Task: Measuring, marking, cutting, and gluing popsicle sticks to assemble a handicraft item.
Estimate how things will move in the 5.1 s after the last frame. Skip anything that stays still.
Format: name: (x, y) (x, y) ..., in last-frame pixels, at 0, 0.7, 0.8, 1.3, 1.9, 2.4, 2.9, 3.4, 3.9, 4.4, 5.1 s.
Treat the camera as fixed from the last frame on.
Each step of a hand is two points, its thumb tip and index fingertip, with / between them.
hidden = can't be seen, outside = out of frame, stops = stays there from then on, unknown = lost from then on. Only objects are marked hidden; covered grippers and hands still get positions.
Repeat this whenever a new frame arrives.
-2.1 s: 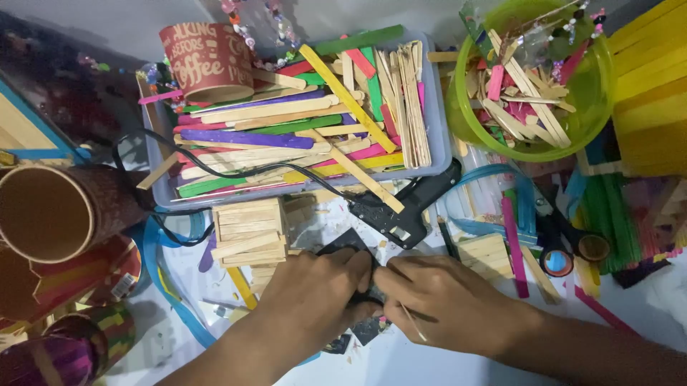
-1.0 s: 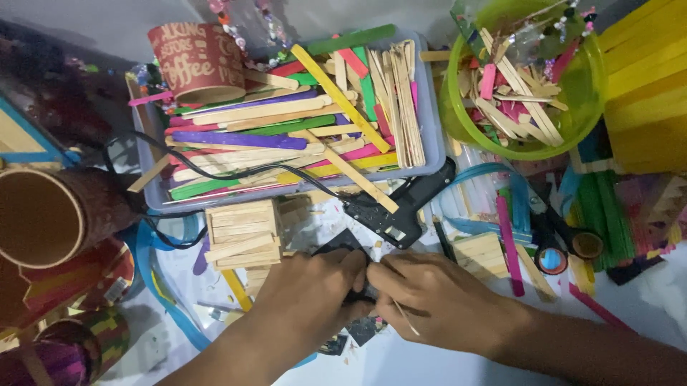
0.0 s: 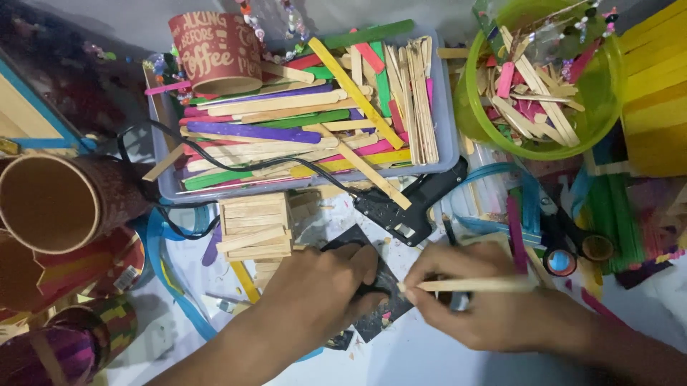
plain wooden popsicle stick: (468, 285) (478, 296) (452, 288) (332, 321) (330, 285) (468, 198) (453, 205) (497, 246) (493, 243) (492, 240) (510, 252)
clear plastic set square: hidden hidden hidden hidden (463, 300) (430, 254) (417, 308) (437, 300) (457, 295) (456, 274) (468, 275)
left hand: (380, 299)/(361, 276) (381, 309)/(395, 296) (374, 307)/(379, 290) (327, 294)/(320, 267) (232, 252)/(194, 267) (342, 183)/(323, 185) (329, 192)/(330, 167) (401, 253)/(421, 227) (405, 239)/(423, 220) (410, 252)/(421, 223) (444, 290)/(450, 243)
right hand: (410, 293)/(410, 289) (474, 304)/(445, 292) (486, 289)/(463, 270) (366, 331)/(362, 315) (538, 340)/(498, 313) (516, 322)/(521, 292) (525, 372)/(522, 327) (548, 334)/(521, 282) (525, 305)/(527, 273) (527, 274)/(528, 253) (514, 260)/(521, 234)

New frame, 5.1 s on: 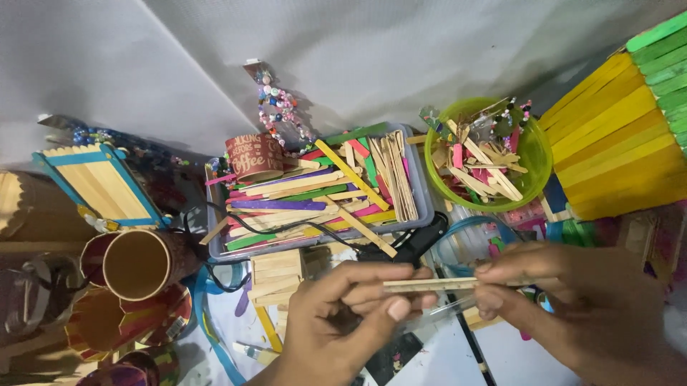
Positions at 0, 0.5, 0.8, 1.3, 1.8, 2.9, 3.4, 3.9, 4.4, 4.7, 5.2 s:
plain wooden popsicle stick: (464, 283) (458, 286) (455, 284) (456, 283) (459, 287) (452, 291) (453, 287) (457, 295) (447, 295) (445, 295) (439, 291)
left hand: (405, 308)/(410, 275) (403, 305)/(410, 281) (405, 307)/(408, 278) (402, 306)/(408, 279) (402, 310)/(410, 282) (399, 308)/(406, 286) (400, 304)/(408, 284) (427, 318)/(436, 276) (422, 308)/(449, 290) (420, 307)/(450, 290) (418, 302)/(441, 296)
right hand: (480, 293)/(481, 271) (478, 292)/(475, 278) (476, 295)/(471, 274) (474, 295)/(471, 273) (476, 297)/(473, 280) (479, 300)/(473, 285) (474, 291)/(465, 279) (473, 297)/(459, 286) (458, 299)/(449, 288) (456, 300)/(448, 287) (452, 305)/(443, 283)

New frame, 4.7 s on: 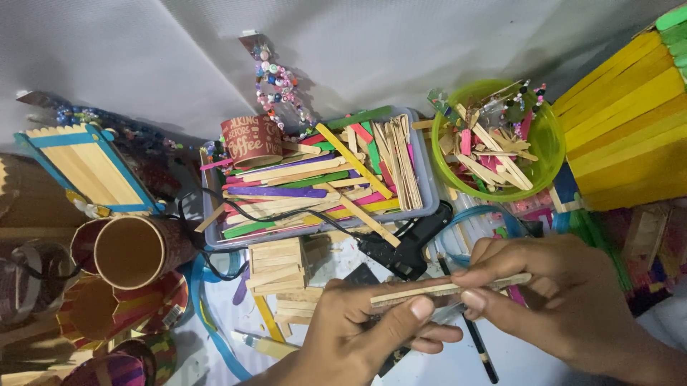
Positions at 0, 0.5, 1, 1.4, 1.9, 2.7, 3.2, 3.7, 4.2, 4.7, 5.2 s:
plain wooden popsicle stick: (451, 288) (443, 283) (405, 260) (407, 262) (407, 260) (411, 258) (426, 272) (426, 278) (429, 282) stops
clear plastic set square: (432, 307) (428, 299) (407, 279) (411, 281) (412, 277) (422, 274) (426, 281) (426, 285) (426, 289) stops
black pencil: (469, 321) (469, 321) (469, 321) (479, 321) (475, 292) (660, 254) (615, 281) hidden hidden (587, 271) (589, 271)
left hand: (425, 301)/(456, 283) (422, 295)/(445, 288) (380, 278)/(408, 263) (384, 278)/(412, 264) (383, 277)/(410, 261) (393, 276)/(412, 252) (413, 286)/(434, 282) (411, 290)/(435, 285) (417, 292)/(440, 291) stops
right hand: (462, 293)/(453, 280) (457, 298)/(448, 275) (460, 296)/(480, 295) (462, 289)/(465, 304) (457, 303)/(448, 300) (582, 261)/(553, 234) (515, 276)/(484, 262) (494, 289)/(477, 275) (478, 302)/(462, 286) (478, 297)/(467, 279) (476, 296)/(465, 276)

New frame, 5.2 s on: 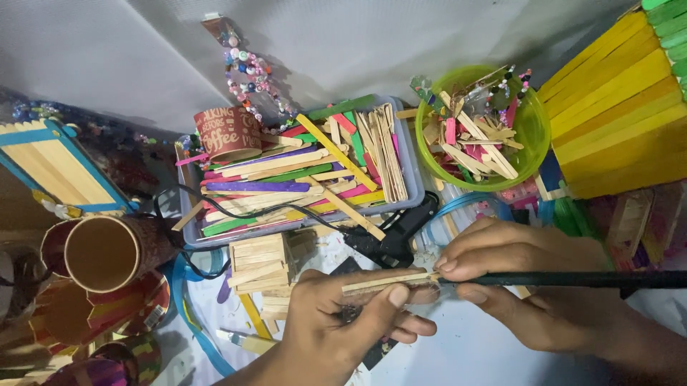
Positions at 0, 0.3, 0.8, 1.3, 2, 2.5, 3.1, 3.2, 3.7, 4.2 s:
plain wooden popsicle stick: (413, 278) (413, 278) (415, 278) (415, 277) (415, 277) (416, 278) (423, 288) (422, 293) (425, 278) (410, 310)
clear plastic set square: (411, 285) (411, 285) (413, 285) (412, 285) (413, 286) (414, 286) (423, 303) (418, 309) (376, 308) (392, 294)
black pencil: (565, 279) (564, 279) (566, 282) (565, 283) (566, 284) (568, 282) (585, 311) (583, 323) (583, 305) (556, 331)
left hand: (402, 290)/(426, 289) (403, 289)/(427, 288) (404, 290)/(426, 289) (404, 289)/(428, 289) (405, 290)/(427, 292) (405, 290)/(428, 292) (401, 299)/(423, 299) (402, 308)/(424, 299) (352, 344)/(342, 284) (398, 307)/(381, 302)
right hand: (460, 289)/(450, 270) (462, 285)/(451, 271) (460, 288)/(451, 274) (460, 286)/(450, 272) (463, 288)/(449, 273) (463, 288)/(450, 272) (456, 291)/(442, 270) (451, 302)/(444, 283) (445, 287)/(443, 270) (423, 317)/(416, 312)

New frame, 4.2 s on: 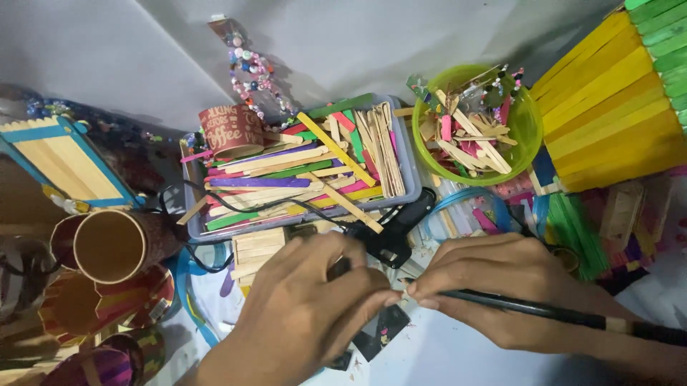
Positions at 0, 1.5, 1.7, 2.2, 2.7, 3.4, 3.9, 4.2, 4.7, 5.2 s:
plain wooden popsicle stick: (406, 294) (417, 267) (409, 252) (410, 254) (412, 259) (415, 257) (410, 253) (416, 258) stops
clear plastic set square: (389, 279) (421, 297) (416, 286) (424, 291) (425, 294) (429, 296) (439, 287) (438, 294) (433, 299) (433, 298)
black pencil: (542, 310) (521, 307) (506, 288) (513, 291) (518, 295) (520, 299) (588, 235) (552, 289) (539, 301) (536, 301)
left hand: (394, 291)/(378, 287) (407, 288)/(411, 283) (401, 272)/(402, 271) (400, 277)/(404, 278) (402, 280)/(406, 282) (405, 282)/(413, 279) (400, 277)/(407, 274) (406, 282)/(412, 282) stops
right hand: (417, 301)/(411, 296) (419, 285)/(417, 276) (411, 269)/(408, 262) (412, 276)/(418, 268) (414, 280)/(419, 274) (418, 278)/(421, 277) (553, 245)/(483, 215) (463, 285)/(462, 270) (444, 289)/(442, 275) (443, 284)/(438, 271)

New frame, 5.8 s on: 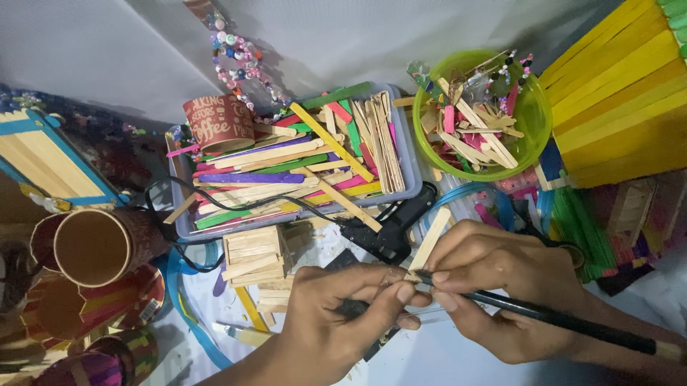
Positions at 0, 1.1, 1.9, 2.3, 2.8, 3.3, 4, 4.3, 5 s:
plain wooden popsicle stick: (419, 261) (415, 263) (418, 266) (419, 268) (419, 269) (420, 269) (422, 272) (418, 268) (423, 283)
black pencil: (545, 314) (549, 314) (552, 317) (554, 316) (556, 317) (547, 321) (562, 325) (608, 320) (547, 287)
left hand: (408, 291)/(417, 287) (404, 290)/(414, 286) (407, 294)/(417, 289) (407, 297)/(416, 289) (407, 297)/(419, 289) (411, 298)/(420, 293) (413, 299)/(422, 297) (408, 301)/(412, 286) (367, 354)/(355, 286)
right hand: (443, 294)/(439, 281) (446, 293)/(446, 283) (443, 294)/(447, 286) (444, 295)/(454, 292) (447, 295)/(455, 290) (447, 300)/(445, 288) (454, 297)/(459, 293) (530, 310)/(502, 288) (454, 254)/(461, 240)

